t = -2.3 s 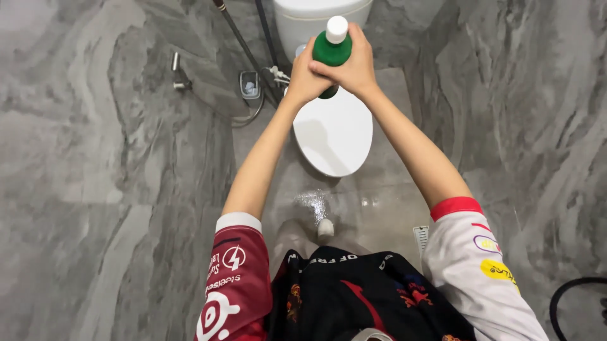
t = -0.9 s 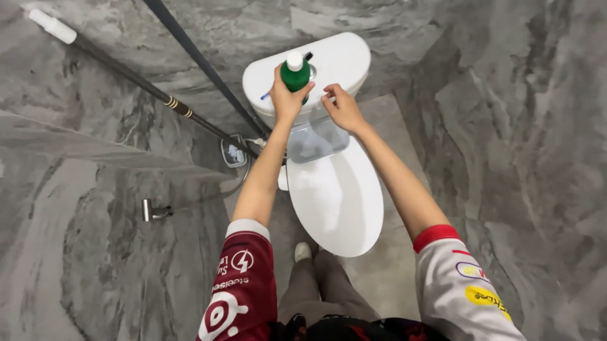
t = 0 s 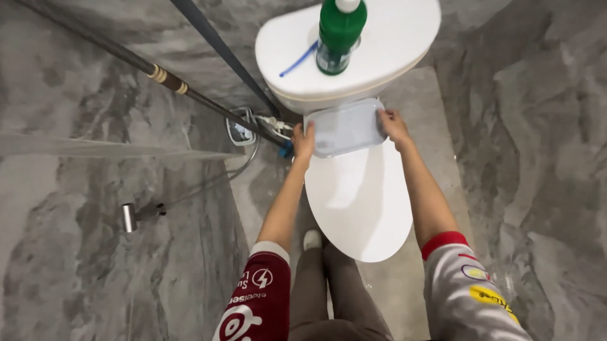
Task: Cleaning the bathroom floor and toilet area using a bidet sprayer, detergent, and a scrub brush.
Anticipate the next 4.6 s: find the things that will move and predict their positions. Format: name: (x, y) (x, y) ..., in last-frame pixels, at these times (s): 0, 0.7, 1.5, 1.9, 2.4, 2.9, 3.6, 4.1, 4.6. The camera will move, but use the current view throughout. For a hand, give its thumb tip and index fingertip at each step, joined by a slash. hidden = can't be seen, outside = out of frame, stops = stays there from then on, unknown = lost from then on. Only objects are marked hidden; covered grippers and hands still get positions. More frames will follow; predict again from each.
white tissue box with grey-blue lid: (345, 129) (390, 145) outside outside outside outside outside outside outside
left hand: (314, 123)/(299, 122) (338, 132)/(335, 124) (596, 248)/(592, 201) (606, 238)/(600, 171) outside outside outside outside outside
right hand: (378, 109)/(385, 110) (458, 131)/(426, 131) outside outside outside outside outside outside outside

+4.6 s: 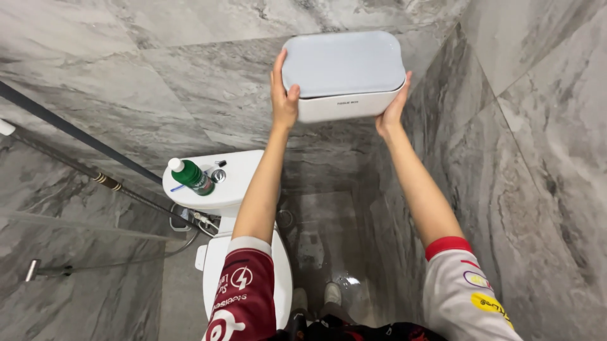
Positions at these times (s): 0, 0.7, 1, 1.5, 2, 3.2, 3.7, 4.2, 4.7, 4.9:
white tissue box with grey-blue lid: (344, 76) (342, 73) (340, 73) (356, 63) (318, 95) (351, 76) (359, 82) (355, 83) (349, 61) (344, 51)
left hand: (296, 84)/(283, 49) (319, 96)/(282, 46) (320, 95)/(283, 45) (326, 93)/(286, 37) (253, 109)/(266, 89) (300, 77)/(295, 52) (303, 68)/(298, 65) (297, 62)/(297, 60) (320, 94)/(290, 49) (312, 77)/(282, 36)
right hand: (413, 76)/(391, 62) (406, 68)/(385, 59) (396, 74)/(377, 67) (415, 57)/(382, 53) (373, 91)/(347, 86) (394, 96)/(371, 81) (397, 98)/(379, 80) (399, 100)/(378, 82) (399, 80)/(385, 68) (410, 59)/(391, 44)

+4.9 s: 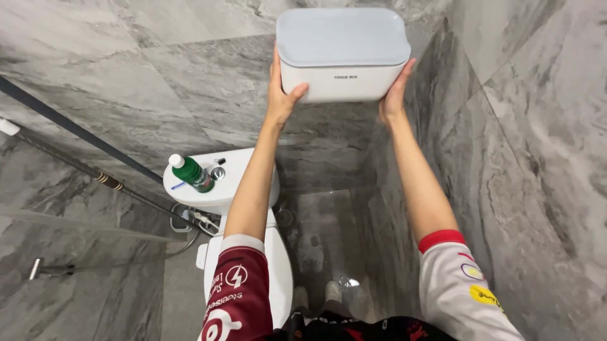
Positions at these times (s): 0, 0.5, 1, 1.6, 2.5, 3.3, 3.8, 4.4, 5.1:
white tissue box with grey-blue lid: (343, 55) (346, 46) (340, 68) (315, 105) (338, 74) (331, 95) (328, 98) (322, 89) (339, 89)
left hand: (309, 85)/(276, 41) (322, 85)/(277, 34) (315, 103)/(277, 62) (298, 143)/(263, 103) (311, 108)/(267, 64) (287, 121)/(280, 90) (289, 120)/(274, 89) (290, 113)/(270, 83) (313, 122)/(274, 82)
right hand: (415, 61)/(394, 44) (374, 78)/(389, 43) (367, 92)/(379, 63) (341, 132)/(352, 95) (436, 65)/(377, 54) (411, 77)/(377, 65) (404, 56)/(363, 58) (410, 41)/(364, 50) (414, 35)/(371, 47)

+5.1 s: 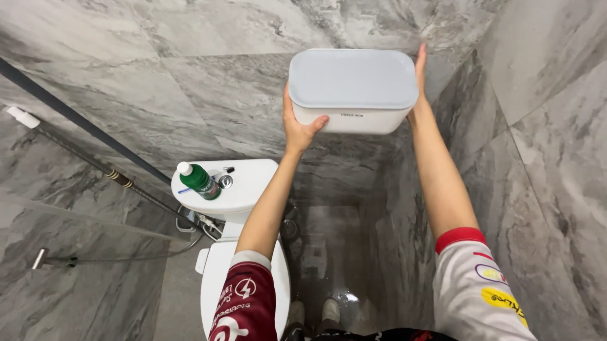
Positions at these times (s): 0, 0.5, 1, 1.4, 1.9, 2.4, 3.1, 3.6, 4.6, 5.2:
white tissue box with grey-blue lid: (353, 90) (355, 97) (351, 92) (351, 87) (347, 91) (347, 95) (337, 102) (340, 96) hidden hidden
left hand: (328, 117)/(293, 78) (332, 121)/(297, 87) (329, 118)/(289, 88) (331, 111)/(289, 83) (328, 115)/(293, 97) (328, 123)/(295, 102) (293, 102)/(287, 82) (273, 108)/(256, 93) (88, 175)/(56, 164) (102, 141)/(90, 132)
right hand: (426, 44)/(386, 54) (421, 54)/(382, 66) (424, 44)/(397, 69) (421, 83)/(406, 81) (409, 96)/(397, 89) (404, 106)/(394, 97) (385, 96)/(384, 78) (403, 88)/(409, 78) (141, 154)/(140, 134) (155, 128)/(160, 112)

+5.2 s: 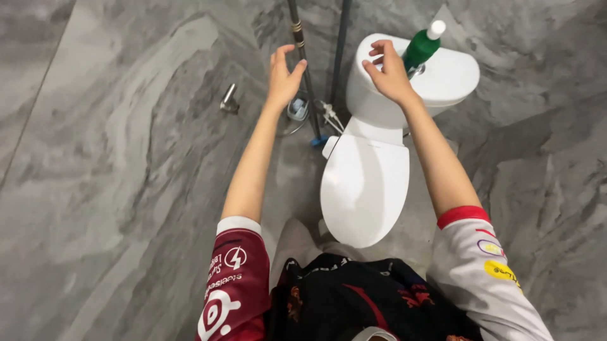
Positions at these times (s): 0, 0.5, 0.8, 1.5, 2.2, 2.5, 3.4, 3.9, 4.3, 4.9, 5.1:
long-handled scrub brush with blue head: (299, 38) (310, 45) (326, 56) (404, 163) outside outside outside outside outside outside outside
left hand: (304, 62)/(292, 46) (310, 15)/(282, 2) (331, 21)/(324, 25) (454, 160)/(430, 158) outside outside outside outside outside outside outside
right hand: (364, 63)/(374, 45) (367, 57)/(373, 45) (377, 75)/(384, 65) (455, 189)/(470, 184) outside outside outside outside outside outside outside

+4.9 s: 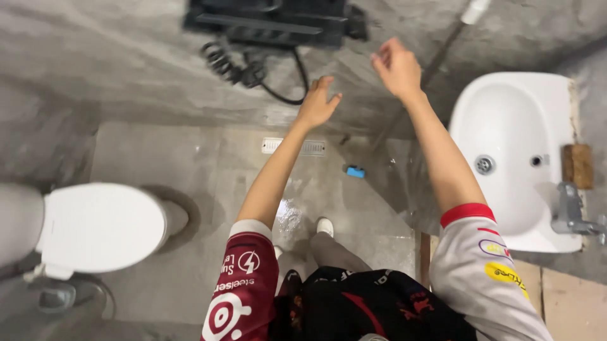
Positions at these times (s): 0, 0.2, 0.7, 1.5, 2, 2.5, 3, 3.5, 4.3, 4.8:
small dark piece of debris: (345, 140) (345, 140) (345, 140) (345, 140) (345, 140) (345, 140) (391, 116) (357, 110) (163, 213) outside
left hand: (340, 95)/(330, 76) (299, 102)/(290, 86) (147, 171)/(130, 161) (267, 139)/(256, 123) (360, 141)/(357, 127) (366, 131)/(364, 121) (364, 136)/(363, 126) (346, 135)/(343, 125) (170, 233)/(155, 231) outside
right hand: (372, 57)/(383, 51) (310, 100)/(318, 90) (142, 165)/(142, 145) (282, 129)/(291, 116) (385, 140)/(395, 131) (387, 149)/(397, 138) (393, 135)/(391, 132) (359, 126)/(358, 124) (175, 200)/(172, 200) outside

